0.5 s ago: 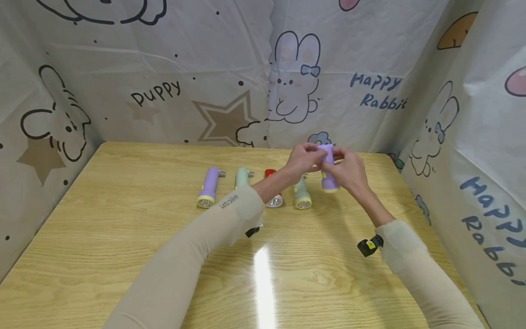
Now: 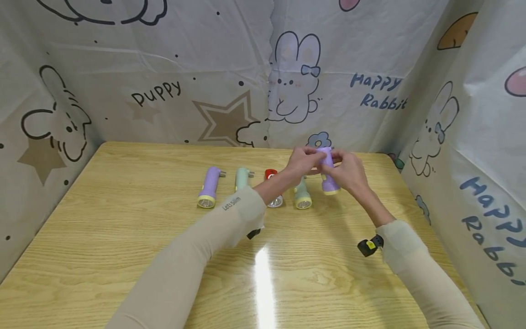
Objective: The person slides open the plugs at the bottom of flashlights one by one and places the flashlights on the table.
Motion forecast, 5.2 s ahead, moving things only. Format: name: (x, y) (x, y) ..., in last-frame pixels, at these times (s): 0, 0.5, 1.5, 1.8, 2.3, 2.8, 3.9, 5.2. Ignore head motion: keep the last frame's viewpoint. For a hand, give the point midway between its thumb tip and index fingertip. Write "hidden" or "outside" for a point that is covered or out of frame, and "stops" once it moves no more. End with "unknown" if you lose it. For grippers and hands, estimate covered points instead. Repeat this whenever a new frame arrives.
purple flashlight with yellow rim: (328, 172) (331, 176) (334, 181) (334, 183) (335, 187) (333, 188) stops
left hand: (316, 154) (320, 161) (322, 168) (322, 171) (320, 174) (319, 177) stops
right hand: (317, 162) (321, 165) (324, 172) (324, 174) (322, 178) (321, 181) stops

